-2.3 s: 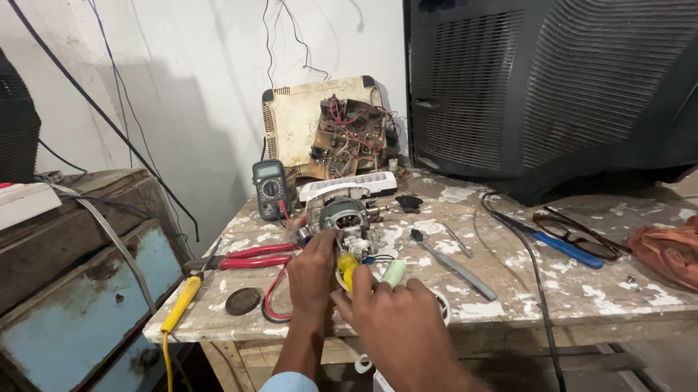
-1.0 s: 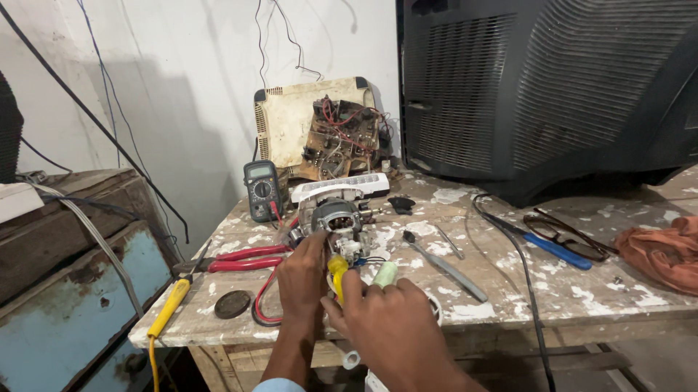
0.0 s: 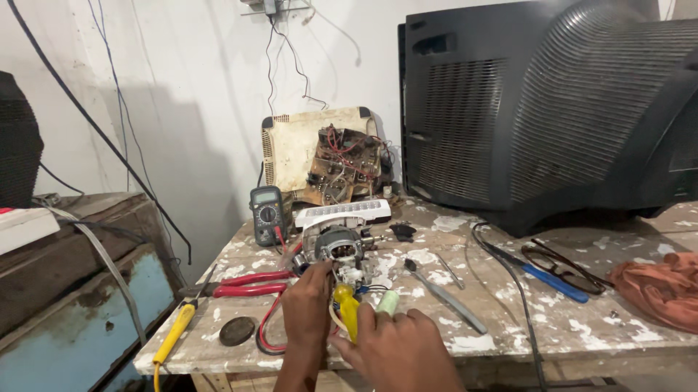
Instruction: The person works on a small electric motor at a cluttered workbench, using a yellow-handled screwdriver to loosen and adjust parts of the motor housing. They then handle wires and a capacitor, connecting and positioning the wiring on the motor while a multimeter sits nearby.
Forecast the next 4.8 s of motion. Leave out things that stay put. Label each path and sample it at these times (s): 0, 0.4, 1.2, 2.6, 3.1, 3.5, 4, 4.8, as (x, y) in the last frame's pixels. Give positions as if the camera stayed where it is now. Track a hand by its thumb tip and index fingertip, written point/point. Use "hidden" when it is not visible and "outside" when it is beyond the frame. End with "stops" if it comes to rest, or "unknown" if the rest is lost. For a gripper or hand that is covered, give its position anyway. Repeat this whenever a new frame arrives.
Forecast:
right hand: (339, 343)/(371, 323) (339, 343)/(362, 312) (350, 333)/(379, 320) (346, 353)/(358, 325) (341, 349)/(363, 325) (347, 346)/(372, 328) (334, 350)/(364, 323) (335, 351)/(364, 323)

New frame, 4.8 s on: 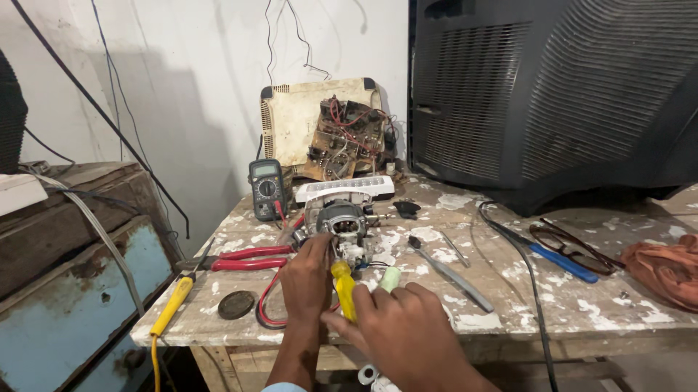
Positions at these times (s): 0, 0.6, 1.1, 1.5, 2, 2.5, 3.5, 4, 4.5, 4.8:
left hand: (323, 252)/(328, 237) (322, 251)/(326, 236) (323, 251)/(328, 238) (321, 250)/(326, 240) (300, 258)/(305, 269) (338, 281)/(345, 289) (350, 285)/(341, 286) (352, 299)/(328, 292) (355, 301)/(331, 298) (352, 293)/(353, 289)
right hand: (336, 326)/(365, 300) (367, 335)/(350, 299) (351, 338)/(355, 313) (360, 336)/(349, 311) (336, 310)/(370, 301) (350, 299)/(362, 279) (348, 317)/(347, 268) (360, 311)/(340, 259) (368, 314)/(340, 255) (348, 313)/(346, 259)

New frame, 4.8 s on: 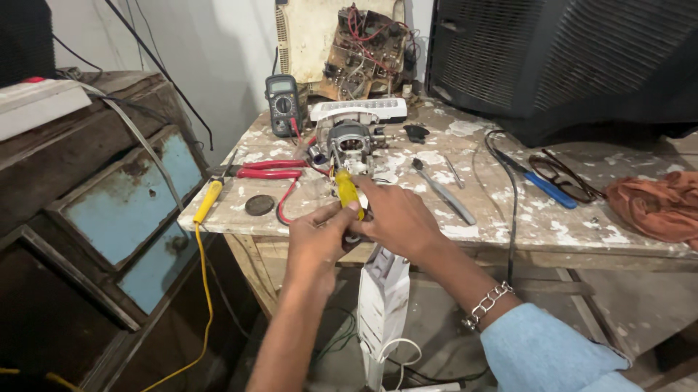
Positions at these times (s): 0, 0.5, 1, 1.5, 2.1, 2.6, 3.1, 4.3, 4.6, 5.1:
left hand: (357, 205)/(359, 203) (358, 207)/(356, 213) (349, 211)/(352, 211) (363, 213)/(350, 204) (356, 213)/(332, 193) (354, 213)/(335, 204) (329, 253)/(344, 214) (347, 227)/(338, 200) (335, 217)/(334, 203) (343, 228)/(337, 208)
right hand: (353, 222)/(355, 177) (356, 223)/(341, 172) (352, 221)/(342, 171) (359, 215)/(351, 169) (352, 221)/(342, 174) (348, 226)/(340, 170) (347, 211)/(321, 181) (359, 208)/(336, 185) stops

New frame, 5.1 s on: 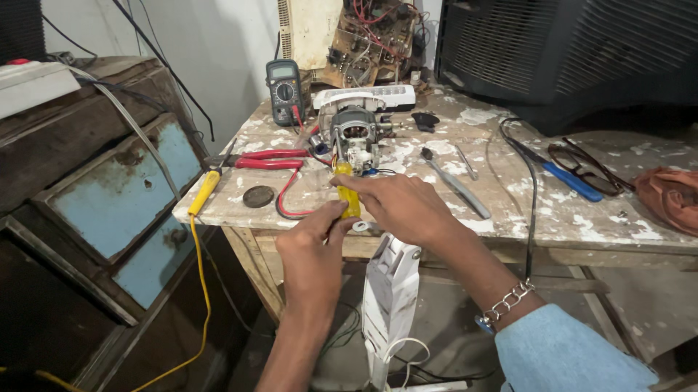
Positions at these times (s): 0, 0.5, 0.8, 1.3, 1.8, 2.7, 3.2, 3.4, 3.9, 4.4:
yellow-handled screwdriver: (345, 175) (343, 176) (346, 174) (346, 173) (337, 179) (323, 183) (331, 177) (338, 177) (331, 171) (332, 172)
left hand: (346, 221)/(340, 200) (345, 223)/(350, 206) (354, 217)/(340, 195) (353, 218)/(360, 207) (341, 228)/(334, 209) (320, 213)/(308, 194) (331, 216)/(325, 194) (338, 200)/(332, 190) (332, 194)/(325, 185) (331, 196)/(322, 188)
right hand: (361, 198)/(336, 179) (361, 195)/(341, 176) (367, 200)/(340, 170) (369, 195)/(337, 174) (365, 200)/(338, 177) (335, 185)/(312, 173) (342, 190)/(321, 175) (344, 194)/(326, 174) (342, 185)/(321, 155) (346, 175)/(327, 159)

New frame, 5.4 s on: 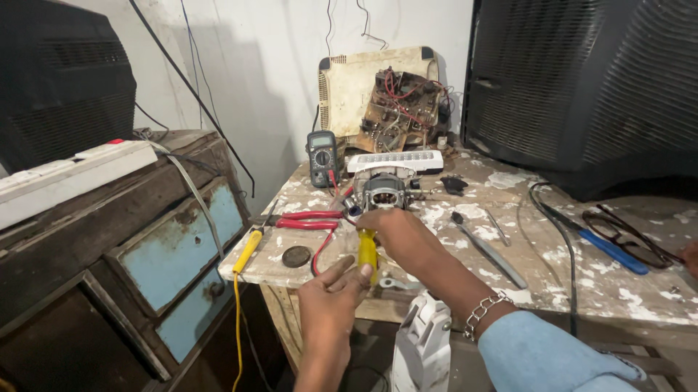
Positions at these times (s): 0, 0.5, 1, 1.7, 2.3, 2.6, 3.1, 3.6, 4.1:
left hand: (368, 269)/(356, 259) (367, 273)/(357, 262) (355, 270)/(368, 265) (381, 279)/(370, 267) (382, 260)/(366, 248) (384, 260)/(372, 239) (375, 263)/(370, 256) (372, 272)/(354, 264) (373, 294)/(367, 270)

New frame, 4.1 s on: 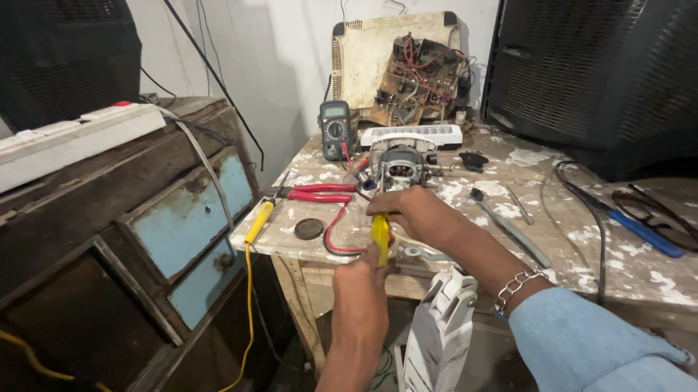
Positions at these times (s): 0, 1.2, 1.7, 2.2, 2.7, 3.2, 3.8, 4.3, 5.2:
yellow-handled screwdriver: (380, 223) (375, 197) (369, 191) (370, 199) (368, 210) (360, 207) (363, 207) (365, 211) (354, 213)
left hand: (384, 270)/(378, 247) (384, 209)/(375, 203) (371, 189)/(364, 194) (374, 228)/(365, 197) (361, 207)/(369, 235) (365, 205)/(354, 228) (358, 201)/(365, 213) (362, 231)/(354, 203) (353, 212)/(356, 212)
right hand: (392, 219)/(372, 207) (376, 166)/(377, 139) (380, 160)/(379, 137) (379, 160)/(381, 139) (382, 162)/(382, 143) (382, 163)/(382, 144) (378, 165)/(379, 146) stops

